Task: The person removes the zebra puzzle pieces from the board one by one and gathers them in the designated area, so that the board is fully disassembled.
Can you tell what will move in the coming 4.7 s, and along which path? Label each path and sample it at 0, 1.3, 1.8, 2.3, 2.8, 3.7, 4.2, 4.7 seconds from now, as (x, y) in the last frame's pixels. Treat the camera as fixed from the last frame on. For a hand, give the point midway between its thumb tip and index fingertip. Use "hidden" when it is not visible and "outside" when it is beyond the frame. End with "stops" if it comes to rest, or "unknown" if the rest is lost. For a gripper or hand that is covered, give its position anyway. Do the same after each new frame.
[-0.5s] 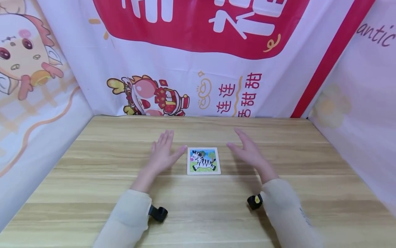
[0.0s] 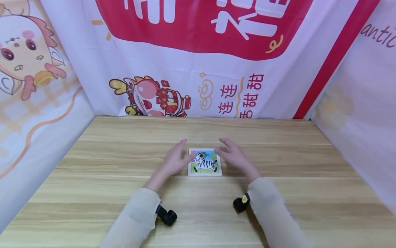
left hand: (188, 145) (201, 162) (205, 164) stops
right hand: (214, 143) (210, 154) stops

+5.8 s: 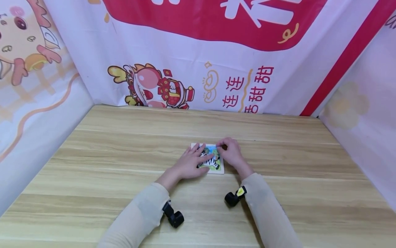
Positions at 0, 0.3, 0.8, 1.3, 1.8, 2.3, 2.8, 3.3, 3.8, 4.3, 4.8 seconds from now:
blue and green corner puzzle piece: (215, 149) (215, 150) (215, 149) (215, 149) (216, 149) (226, 145) (248, 144) (279, 146) stops
right hand: (214, 146) (215, 146) (215, 146) (215, 146) (216, 145) (225, 142) (248, 140) (279, 143) stops

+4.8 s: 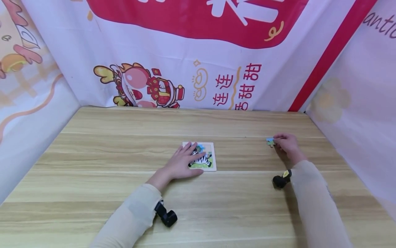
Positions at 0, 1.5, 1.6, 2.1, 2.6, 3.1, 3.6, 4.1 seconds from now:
right hand: (271, 139) (222, 131) (216, 134) (203, 142) (201, 148) stops

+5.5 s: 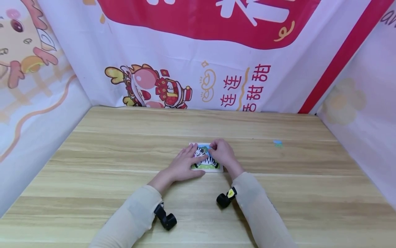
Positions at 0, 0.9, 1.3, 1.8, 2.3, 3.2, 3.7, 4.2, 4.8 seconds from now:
blue puzzle piece with dark patch: (205, 149) (206, 149) (206, 148) (206, 148) (206, 147) (236, 138) (262, 135) (266, 139) (266, 142)
right hand: (206, 149) (205, 145) (205, 145) (205, 145) (206, 143) (235, 134) (261, 131) (266, 135) (265, 139)

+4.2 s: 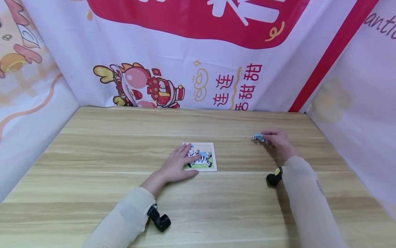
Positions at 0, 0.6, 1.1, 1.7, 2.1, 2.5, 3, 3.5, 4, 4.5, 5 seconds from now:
right hand: (259, 134) (257, 137) (257, 137) (257, 136) (258, 134) (255, 128) (218, 133) (193, 142) (190, 146) stops

